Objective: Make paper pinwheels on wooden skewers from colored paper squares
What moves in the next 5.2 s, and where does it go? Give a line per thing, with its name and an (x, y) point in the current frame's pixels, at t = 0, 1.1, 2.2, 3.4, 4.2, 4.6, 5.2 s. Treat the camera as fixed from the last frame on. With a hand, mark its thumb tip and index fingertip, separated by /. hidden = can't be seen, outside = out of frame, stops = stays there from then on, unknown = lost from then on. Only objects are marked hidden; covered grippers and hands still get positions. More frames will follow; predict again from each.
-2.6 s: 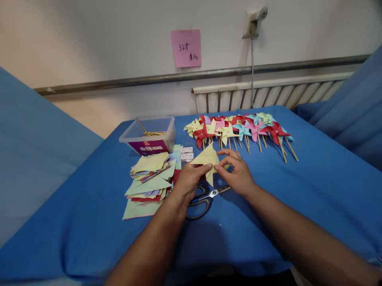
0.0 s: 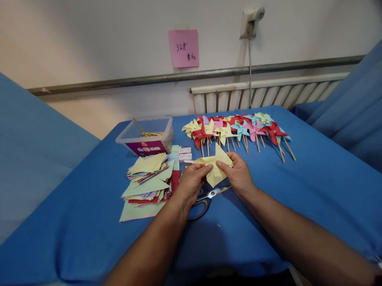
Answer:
yellow paper pinwheel: (215, 165) (207, 162) (209, 165) (214, 172) (212, 165) (200, 162) (208, 162)
left hand: (214, 165)/(213, 168) (208, 164)/(206, 162) (214, 167)/(210, 170) (214, 174)/(211, 175) (214, 168)/(212, 167) (201, 161)/(199, 155) (210, 165)/(204, 167)
right hand: (217, 162)/(222, 158) (212, 172)/(212, 173) (214, 167)/(217, 171) (212, 171)/(214, 165) (215, 164)/(219, 159) (212, 178)/(205, 169) (215, 167)/(216, 171)

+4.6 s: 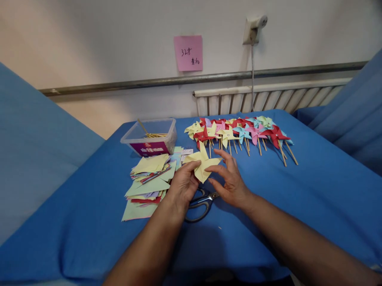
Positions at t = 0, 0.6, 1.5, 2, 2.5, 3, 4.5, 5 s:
yellow paper pinwheel: (202, 164) (210, 164) (212, 164) (213, 164) (213, 165) (214, 168) (185, 152) (182, 150)
left hand: (203, 162)/(202, 156) (213, 167)/(207, 169) (216, 167)/(209, 169) (216, 168)/(210, 169) (215, 169)/(210, 170) (216, 171)/(211, 174) (187, 155)/(185, 158) (183, 153)/(180, 154)
right hand: (213, 179)/(207, 171) (217, 169)/(218, 172) (217, 169)/(220, 173) (217, 170)/(219, 174) (216, 172)/(219, 174) (215, 168)/(220, 162) (192, 174)/(190, 174) unknown

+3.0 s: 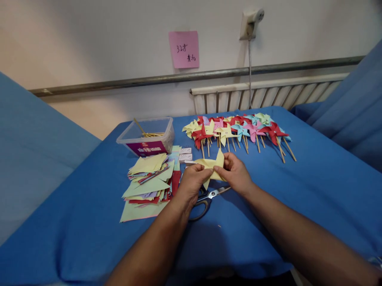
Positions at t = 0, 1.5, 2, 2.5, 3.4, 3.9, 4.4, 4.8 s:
yellow paper pinwheel: (213, 167) (183, 151) (180, 149) (178, 147) (187, 149) (191, 150) (192, 151) (195, 152)
left hand: (215, 170)/(209, 173) (185, 154)/(183, 157) (180, 152)/(178, 153) (179, 150)/(176, 151) unknown
right hand: (214, 166)/(218, 160) (190, 173)/(189, 173) unknown

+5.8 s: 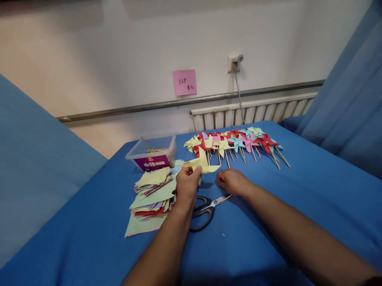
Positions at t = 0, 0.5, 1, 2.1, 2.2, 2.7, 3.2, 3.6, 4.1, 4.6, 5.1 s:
yellow paper pinwheel: (202, 164) (203, 164) (205, 164) (206, 165) (206, 165) (207, 166) (210, 167) stops
small metal thumbtack: hidden hidden hidden hidden hidden (221, 159) (213, 170) (214, 169) (213, 169) (214, 170) hidden
left hand: (202, 166)/(199, 169) (203, 167)/(201, 168) (203, 167)/(201, 171) (205, 168)/(201, 175) (205, 168)/(201, 175) (206, 169)/(203, 172) (213, 170)/(208, 176) (213, 171)/(209, 177) (213, 170)/(210, 175) (212, 171)/(209, 177) (212, 172)/(212, 172)
right hand: (221, 183)/(220, 185) (222, 182)/(222, 185) (223, 180)/(221, 182) (221, 181)/(220, 184) (222, 182)/(221, 185) (222, 160)/(222, 162) (215, 170)/(214, 171) stops

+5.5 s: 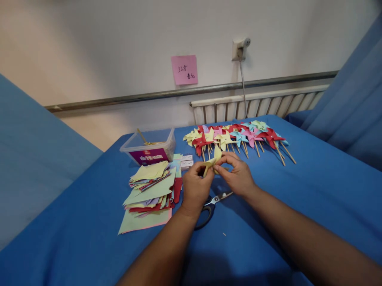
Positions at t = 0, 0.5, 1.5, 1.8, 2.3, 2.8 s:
yellow paper pinwheel: (214, 160) (214, 162) (216, 163) (218, 157) (208, 155) (205, 163)
left hand: (213, 168)/(213, 167) (215, 168)/(213, 170) (215, 167)/(212, 168) (211, 167)/(209, 162) (212, 166)/(210, 160) (207, 163)/(207, 163)
right hand: (216, 166)/(217, 167) (215, 165)/(221, 151) (214, 166)/(215, 164) (221, 161)/(222, 164) (213, 171)/(209, 162) (214, 171)/(211, 163)

